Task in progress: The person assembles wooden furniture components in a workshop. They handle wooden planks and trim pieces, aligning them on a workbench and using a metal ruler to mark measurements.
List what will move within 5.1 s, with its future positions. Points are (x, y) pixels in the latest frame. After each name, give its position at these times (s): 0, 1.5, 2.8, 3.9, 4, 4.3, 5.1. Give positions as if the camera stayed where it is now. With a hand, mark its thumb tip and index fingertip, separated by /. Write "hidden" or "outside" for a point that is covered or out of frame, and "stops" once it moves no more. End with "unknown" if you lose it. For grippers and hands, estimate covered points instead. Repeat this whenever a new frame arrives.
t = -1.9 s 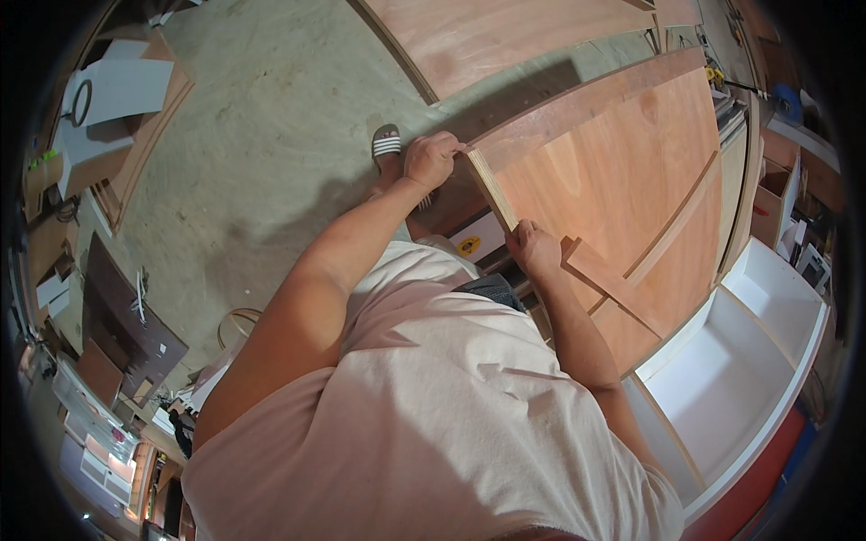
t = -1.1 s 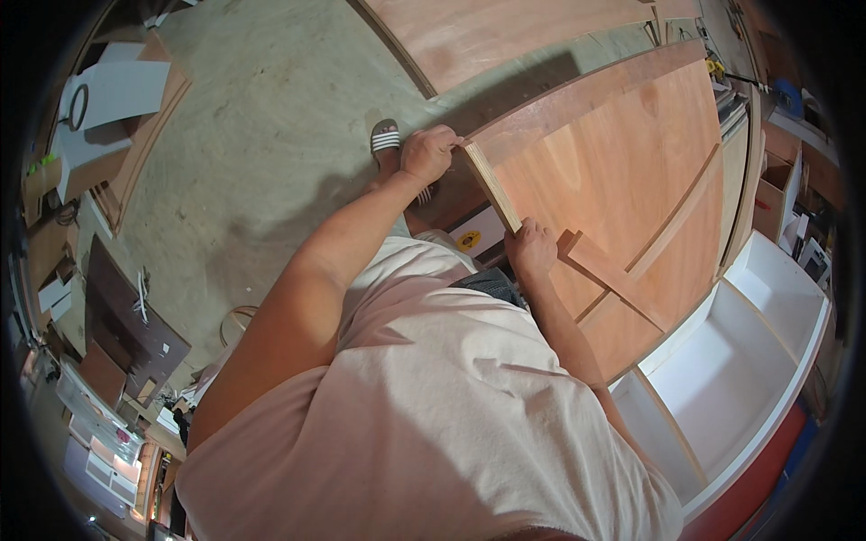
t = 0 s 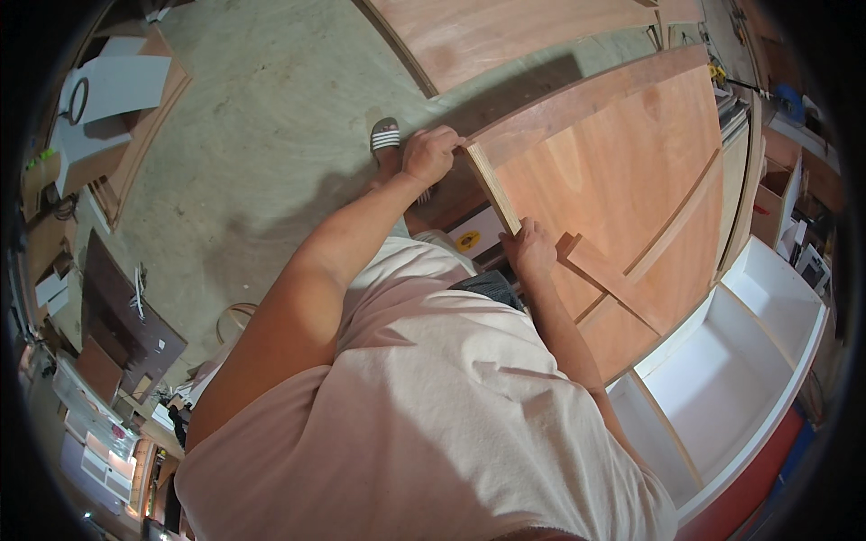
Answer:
thick narrow plywood strip: (510, 218) (519, 239) (507, 218) (511, 242) (511, 242) (563, 250) (619, 218)
left hand: (456, 143)/(460, 143) (454, 144)/(460, 143) (440, 136)/(448, 136) (439, 96)/(434, 105) (442, 95)/(436, 103) (456, 84)/(441, 94) (469, 117)/(448, 95)
right hand: (505, 235)/(522, 227) (518, 135)/(502, 120) (509, 242)/(521, 223) (513, 257)/(523, 249) (513, 258)/(523, 252) (572, 285)/(578, 283) (625, 239)/(629, 237)

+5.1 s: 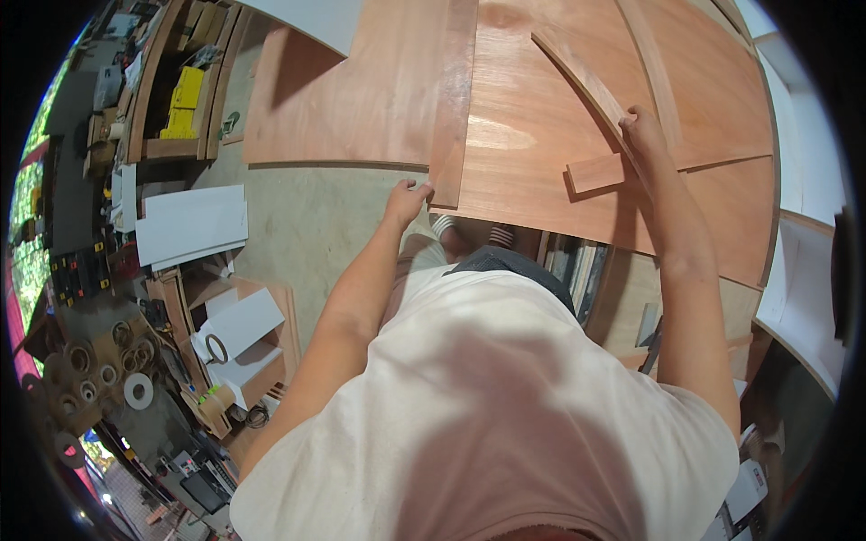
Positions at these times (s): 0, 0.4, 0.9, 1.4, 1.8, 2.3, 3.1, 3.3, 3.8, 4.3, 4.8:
thick narrow plywood strip: (609, 108) (630, 139) stops
short pencil: hidden (550, 227) (455, 224) (453, 218) (454, 216) (418, 224) (550, 292) (531, 263) (441, 209) (438, 207) (491, 230)
left hand: (430, 184)/(412, 182) (446, 176)/(442, 174) (455, 178)/(450, 178) (456, 177)/(448, 178) (455, 177)/(448, 178) (456, 177)/(448, 176) (441, 166)/(434, 169) stops
right hand: (629, 118)/(633, 111) (551, 227)/(549, 211) (459, 224)/(461, 228) (467, 223)/(470, 223) (463, 219)/(468, 222) (416, 227)/(415, 226) (552, 292)/(555, 288) (535, 263)/(534, 263) (443, 218)/(451, 217) (444, 209)/(451, 211) (499, 233)/(496, 231)

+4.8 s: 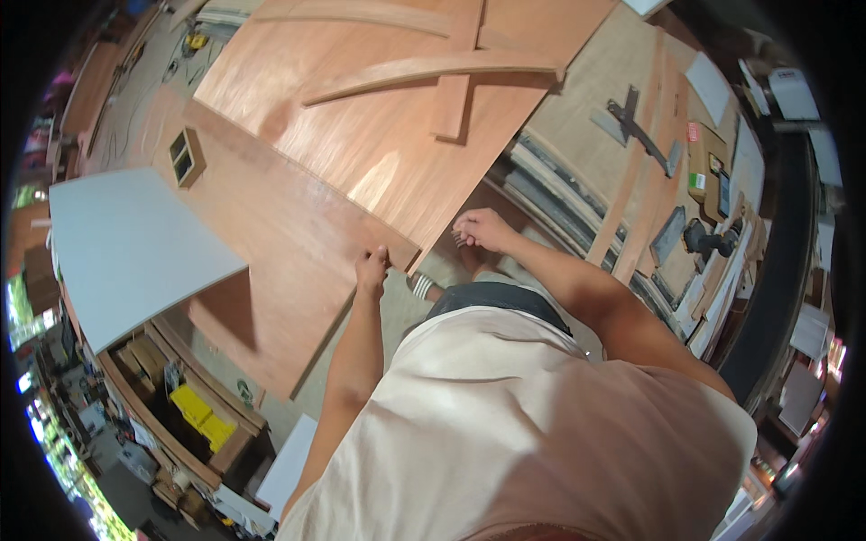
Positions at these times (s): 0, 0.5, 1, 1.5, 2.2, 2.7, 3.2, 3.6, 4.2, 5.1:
thick narrow plywood strip: (436, 66) (436, 66) (430, 71) (425, 77) (292, 286) (272, 218) (236, 139) (261, 67) (272, 62) (311, 113)
left hand: (384, 246)/(385, 251) (369, 257)/(359, 262) (371, 344)/(359, 346) (347, 300)/(316, 294) (284, 343)/(261, 320) (248, 307)/(228, 286) (202, 203)/(192, 192) (226, 100)/(221, 95) (232, 104)/(241, 101) (255, 169)/(259, 168)
right hand: (463, 226)/(459, 227) (556, 128)/(556, 136) (534, 61)/(520, 77) (549, 59)/(540, 64) (346, 154)/(352, 174) (268, 200)/(272, 212) (234, 169)/(242, 172) (337, 270)/(346, 281) (276, 368)/(276, 367) (403, 390)/(404, 385)

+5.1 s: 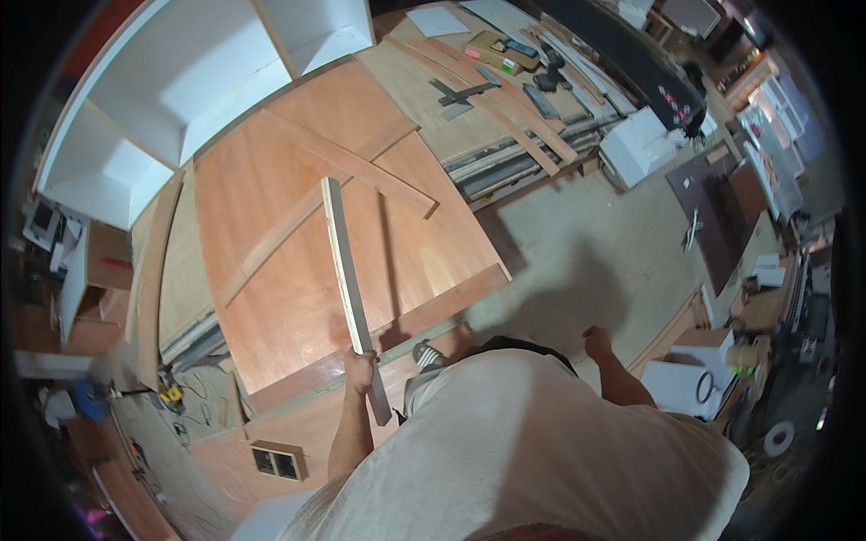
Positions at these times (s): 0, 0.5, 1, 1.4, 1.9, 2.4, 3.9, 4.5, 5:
thick narrow plywood strip: (352, 298) (374, 315) (444, 353) (460, 365) (484, 385) (487, 395) (374, 426) (300, 441) (237, 378)
metal try square: (468, 93) (468, 93) (468, 93) (468, 93) (468, 93) (475, 90) (468, 213) (345, 292) (287, 327)
left hand: (373, 355)/(373, 353) (425, 364)/(419, 360) (526, 373)/(518, 371) (539, 381)/(532, 381) (557, 388)/(550, 392) (579, 396)/(568, 406) (445, 453)/(441, 450) (351, 481)/(349, 484) (255, 420)/(244, 422)
right hand: (591, 336)/(587, 336) (573, 230)/(575, 231) (535, 170)/(536, 171) (547, 122)/(554, 118) (534, 117)/(541, 109) (481, 98)/(479, 91) (504, 218)/(506, 218) (370, 293)/(371, 287) (311, 346)/(309, 333)

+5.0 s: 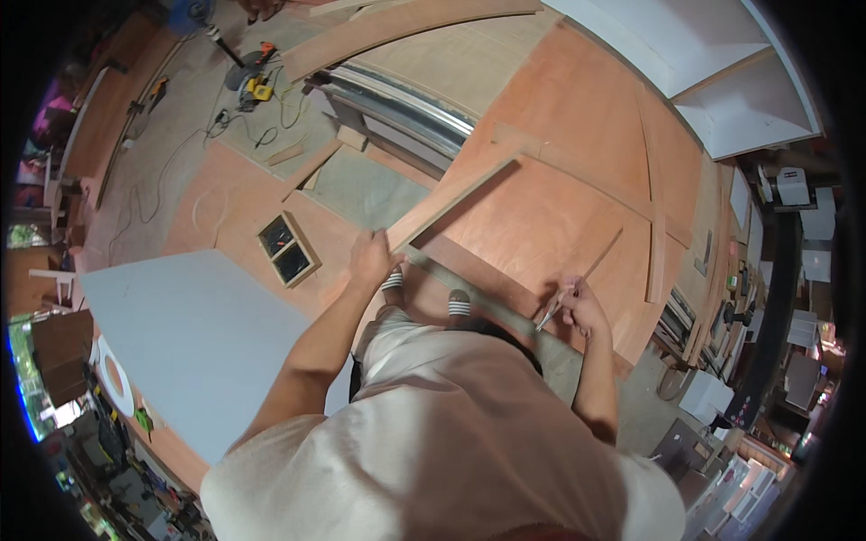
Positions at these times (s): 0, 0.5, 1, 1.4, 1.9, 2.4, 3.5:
thick narrow plywood strip: (440, 206) (534, 174) (533, 181) stops
metal try square: (585, 275) (579, 296) (507, 235) (445, 216) (444, 211) stops
left hand: (407, 257)/(387, 240) (528, 175)/(528, 157) (444, 273)/(432, 272) (425, 254)/(425, 253) (425, 246)/(424, 244) stops
right hand: (560, 294)/(565, 283) (548, 303)/(552, 311) (501, 229)/(503, 237) (439, 217)/(443, 220) stops

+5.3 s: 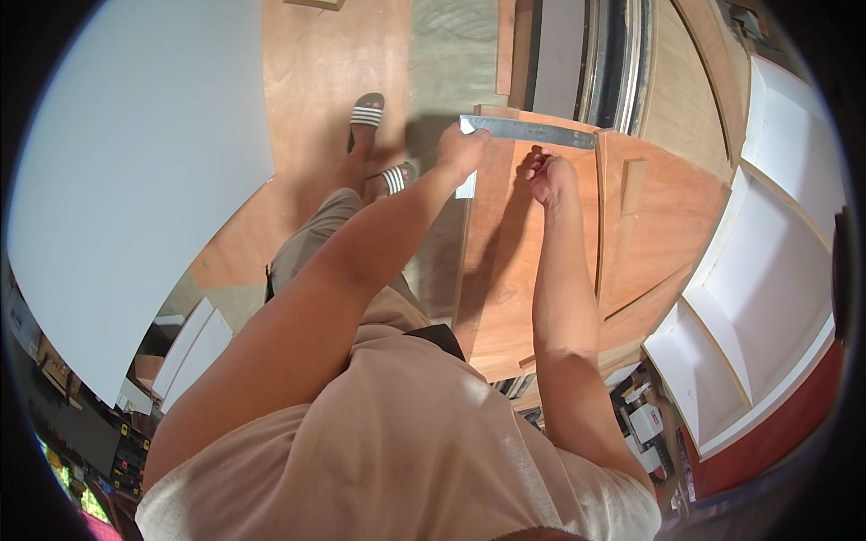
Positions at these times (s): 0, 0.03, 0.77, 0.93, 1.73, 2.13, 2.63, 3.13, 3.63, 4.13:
metal try square: (529, 131) (529, 131) (531, 132) (531, 131) (528, 132) (527, 131) (519, 132) (518, 131) stops
short pencil: hidden hidden (495, 117) (493, 116) (545, 123) (543, 163) (525, 127) (519, 119) (529, 128) (528, 132)
left hand: (485, 131)/(482, 127) (485, 131)/(481, 127) (484, 133)/(477, 131) (485, 133)/(477, 131) (484, 134)/(478, 131) (480, 133)/(476, 130) (471, 132)/(468, 134) (469, 132)/(466, 132) stops
right hand: (541, 155)/(540, 149) (543, 157)/(542, 150) (506, 114)/(506, 117) (501, 112)/(502, 115) (549, 119)/(549, 119) (550, 167)/(548, 163) (532, 130)/(529, 129) (528, 120)/(521, 119) (532, 127)/(525, 124) (530, 134)/(522, 128)

